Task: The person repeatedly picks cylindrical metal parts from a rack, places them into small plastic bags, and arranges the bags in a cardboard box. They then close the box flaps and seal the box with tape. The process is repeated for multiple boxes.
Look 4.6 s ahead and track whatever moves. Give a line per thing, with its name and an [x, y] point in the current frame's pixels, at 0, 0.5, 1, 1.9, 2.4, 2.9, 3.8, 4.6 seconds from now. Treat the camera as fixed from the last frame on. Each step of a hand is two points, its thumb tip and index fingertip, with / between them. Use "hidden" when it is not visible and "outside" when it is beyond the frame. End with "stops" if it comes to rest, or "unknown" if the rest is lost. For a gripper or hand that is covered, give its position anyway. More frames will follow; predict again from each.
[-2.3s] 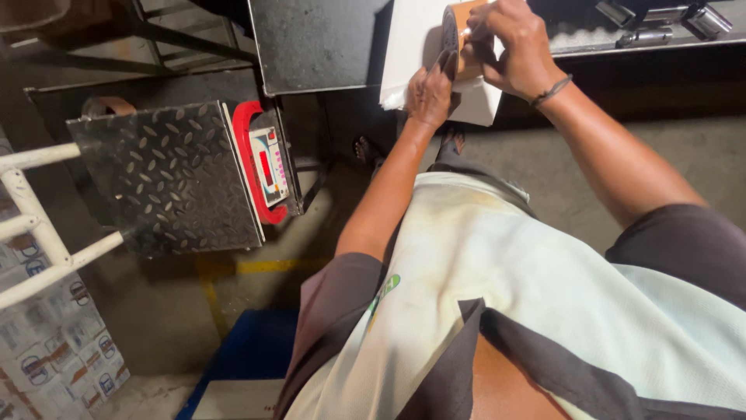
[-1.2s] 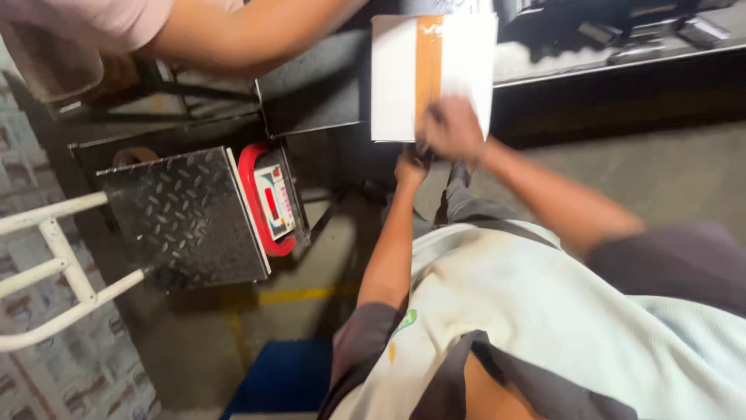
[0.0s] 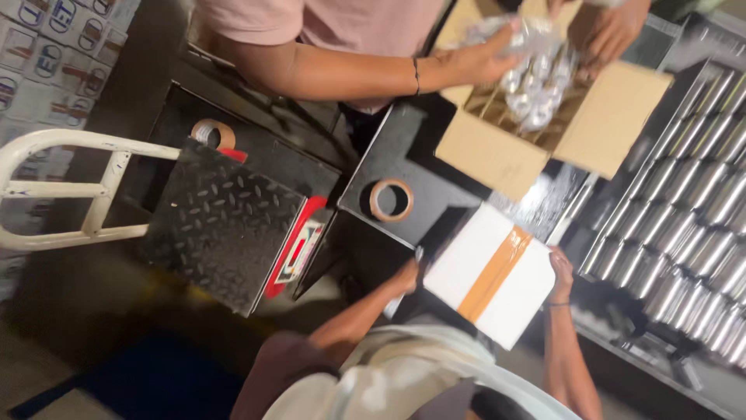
white cardboard box: [492, 274] [292, 251] [253, 230] outside outside outside hidden hidden
brown cardboard box with dividers: [536, 87] [536, 87] [536, 87] hidden hidden hidden hidden [470, 92]
thin bundle of plastic bags: [402, 286] [319, 303] [235, 321] outside hidden hidden outside [358, 241]
left hand: [430, 268]/[432, 274] [265, 287]/[266, 283] [229, 301]/[232, 299] outside outside outside outside [367, 241]/[364, 231]
right hand: [562, 245]/[558, 239] [309, 192]/[304, 195] [296, 195]/[300, 193] outside outside outside outside [469, 117]/[493, 80]

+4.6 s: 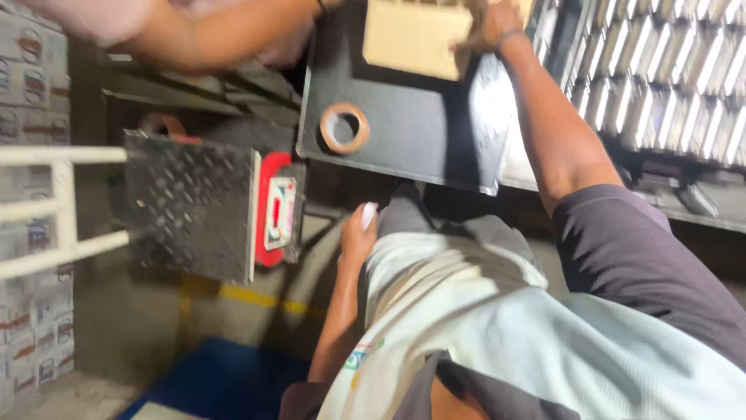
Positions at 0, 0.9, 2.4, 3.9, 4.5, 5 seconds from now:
brown cardboard box with dividers: [437, 29] [505, 127] [501, 186] [510, 120] [547, 121] [547, 121]
thin bundle of plastic bags: [368, 216] [447, 143] hidden [434, 164] [478, 166] [486, 151]
small clear plastic bag: hidden hidden hidden hidden [536, 174] [525, 153]
left hand: [377, 213]/[371, 204] [454, 151]/[447, 129] [443, 152]/[435, 129] [474, 141]/[473, 129] [512, 148]/[510, 151] [503, 156]/[501, 145]
right hand: [445, 57]/[460, 7] [528, 199]/[535, 184] [528, 212]/[536, 190] [529, 166]/[537, 157] [564, 159]/[574, 157] [639, 150]/[672, 135]

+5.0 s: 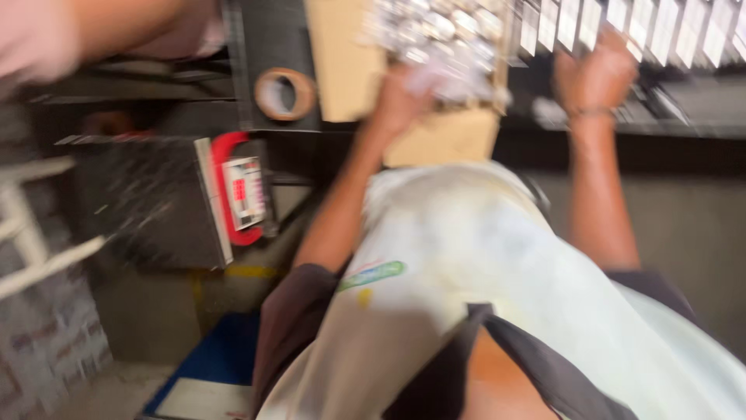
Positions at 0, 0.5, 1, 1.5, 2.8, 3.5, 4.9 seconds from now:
thin bundle of plastic bags: [420, 82] [450, 93] [463, 111] [454, 83] [460, 88] [423, 85] [423, 69]
shiny metal cylinder: hidden [499, 82] [491, 70] [481, 57] [481, 119] [476, 124] hidden
small clear plastic bag: [457, 77] [464, 57] [453, 67] [453, 50] [474, 132] [472, 120] hidden
left hand: [436, 84]/[434, 73] [449, 103]/[460, 77] [452, 114]/[462, 92] [458, 91]/[463, 61] [478, 91]/[482, 105] [445, 77]/[453, 72] [440, 85]/[430, 81]
right hand: [571, 53]/[599, 31] [534, 69]/[513, 90] [527, 59]/[503, 85] [486, 75]/[491, 59] [482, 106]/[472, 90] [491, 85]/[470, 87] [579, 49]/[613, 11]

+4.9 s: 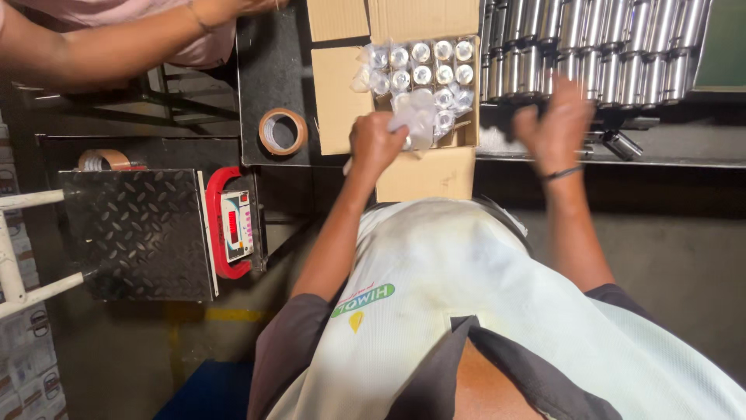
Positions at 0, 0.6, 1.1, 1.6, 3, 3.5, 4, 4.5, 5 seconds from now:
thin bundle of plastic bags: [399, 119] [439, 124] [380, 153] [381, 170] [409, 122] [387, 139] [356, 170] [412, 143] [467, 136]
shiny metal cylinder: hidden [534, 105] [444, 178] [416, 118] hidden hidden hidden hidden hidden
shiny metal cylinder: hidden hidden hidden hidden hidden [437, 171] [386, 133] hidden hidden
small clear plastic bag: [418, 117] [461, 121] [432, 170] [414, 118] hidden hidden hidden hidden hidden
small clear plastic bag: hidden hidden hidden hidden [437, 110] [430, 163] [386, 133] hidden hidden
left hand: [414, 132]/[405, 129] [450, 123]/[437, 121] [396, 144]/[400, 154] [379, 156]/[384, 149] [406, 133]/[406, 108] [396, 136]/[399, 129] [350, 155]/[357, 152] [402, 136]/[397, 146] [430, 130]/[419, 133]
right hand: [527, 105]/[550, 76] [546, 113]/[541, 123] [443, 164]/[439, 151] [407, 116]/[420, 97] [561, 57]/[564, 69] [435, 145]/[422, 137] [393, 129]/[396, 123] [446, 127]/[451, 122] [465, 123]/[467, 96]

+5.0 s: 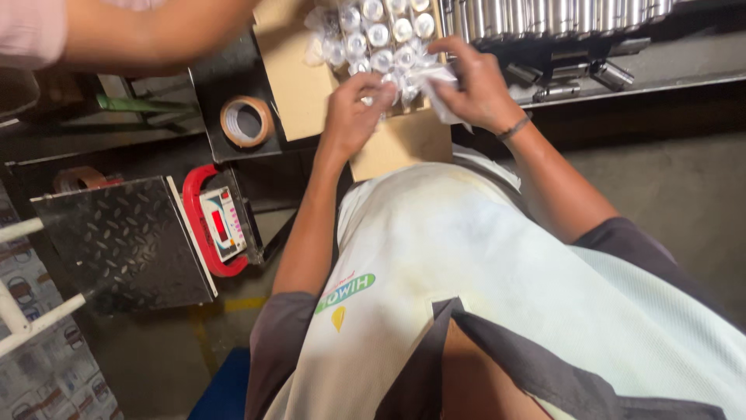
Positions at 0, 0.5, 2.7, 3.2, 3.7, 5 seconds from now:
thin bundle of plastic bags: [436, 91] [463, 90] stops
thick bundle of plastic bags: hidden hidden hidden hidden outside [393, 85]
small clear plastic bag: [394, 84] [344, 68] hidden hidden hidden hidden
left hand: [393, 92]/[384, 97] [338, 80]/[329, 93] unknown
right hand: [429, 78]/[427, 47] [487, 16]/outside [364, 88]/[352, 76] [369, 99]/[362, 85] [364, 83]/[361, 74] [416, 108]/[411, 89]

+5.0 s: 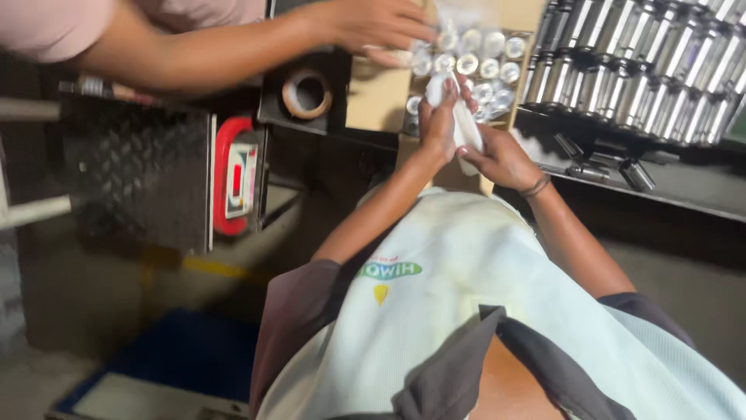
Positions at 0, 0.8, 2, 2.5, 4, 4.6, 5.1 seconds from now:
thick bundle of plastic bags: [457, 117] [420, 131] [452, 122] [374, 160] [439, 103] [417, 125] [379, 152]
shiny metal cylinder: hidden hidden [514, 131] [417, 98] hidden hidden hidden
small clear plastic bag: hidden hidden [486, 108] [410, 92] hidden hidden hidden
small clear plastic bag: hidden hidden hidden hidden [474, 116] [454, 118] [480, 144]
left hand: [457, 79]/[468, 79] [447, 91]/[440, 97] [464, 135]/[467, 105] [376, 119]/[378, 125] [462, 108]/[446, 112] [446, 116]/[441, 121] [393, 121]/[385, 126]
right hand: [469, 145]/[470, 126] [480, 26]/[484, 36] [532, 136]/[533, 137] [416, 101]/[420, 85] [572, 113]/[591, 119] [467, 125]/[463, 110] [475, 160]/[491, 141]

